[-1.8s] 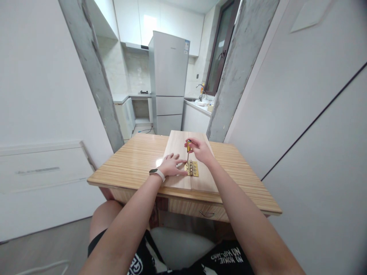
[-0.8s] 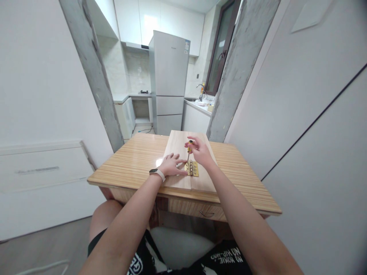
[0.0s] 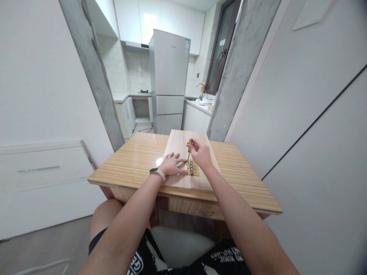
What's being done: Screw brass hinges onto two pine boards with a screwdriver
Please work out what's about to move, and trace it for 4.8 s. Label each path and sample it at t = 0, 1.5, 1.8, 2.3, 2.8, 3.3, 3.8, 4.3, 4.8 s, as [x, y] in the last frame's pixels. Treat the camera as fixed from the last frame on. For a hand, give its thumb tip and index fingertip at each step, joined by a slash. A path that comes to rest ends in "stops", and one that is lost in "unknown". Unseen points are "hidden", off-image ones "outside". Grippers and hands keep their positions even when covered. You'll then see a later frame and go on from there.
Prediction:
yellow and black screwdriver: [190, 150] [222, 164] stops
small metal screw: hidden hidden [174, 159] [172, 157] [186, 154] [198, 160] stops
left hand: [188, 174]/[186, 161] [172, 159]/[174, 159] [172, 159]/[175, 160] [170, 158]/[171, 160] [184, 154]/[186, 155] [196, 159]/[199, 159] stops
right hand: [189, 144]/[187, 141] [224, 154]/[224, 152] [222, 154]/[222, 151] [223, 155]/[222, 152] [224, 155]/[223, 152] [225, 157]/[224, 153] [226, 157]/[225, 154] [225, 157]/[224, 153] [223, 156]/[222, 153]

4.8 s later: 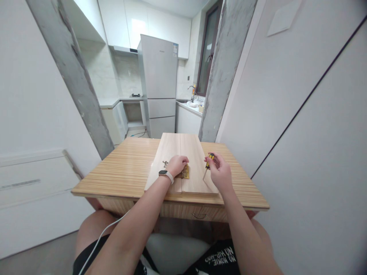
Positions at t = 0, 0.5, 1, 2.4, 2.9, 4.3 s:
yellow and black screwdriver: [208, 165] [195, 150] [191, 150] stops
right hand: [208, 157]/[208, 154] [197, 141]/[198, 139] [192, 143]/[192, 140] [189, 142]/[191, 138] [187, 141]/[188, 138] [188, 141]/[187, 137]

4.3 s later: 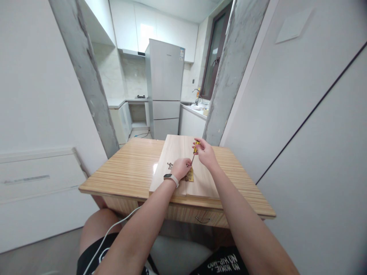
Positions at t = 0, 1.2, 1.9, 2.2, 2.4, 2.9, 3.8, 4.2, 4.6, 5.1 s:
left hand: [190, 167]/[192, 166] [190, 167]/[192, 166] [190, 167]/[192, 166] [190, 167]/[192, 166] [190, 166]/[192, 165] [181, 176]/[178, 159] [181, 181]/[178, 164] stops

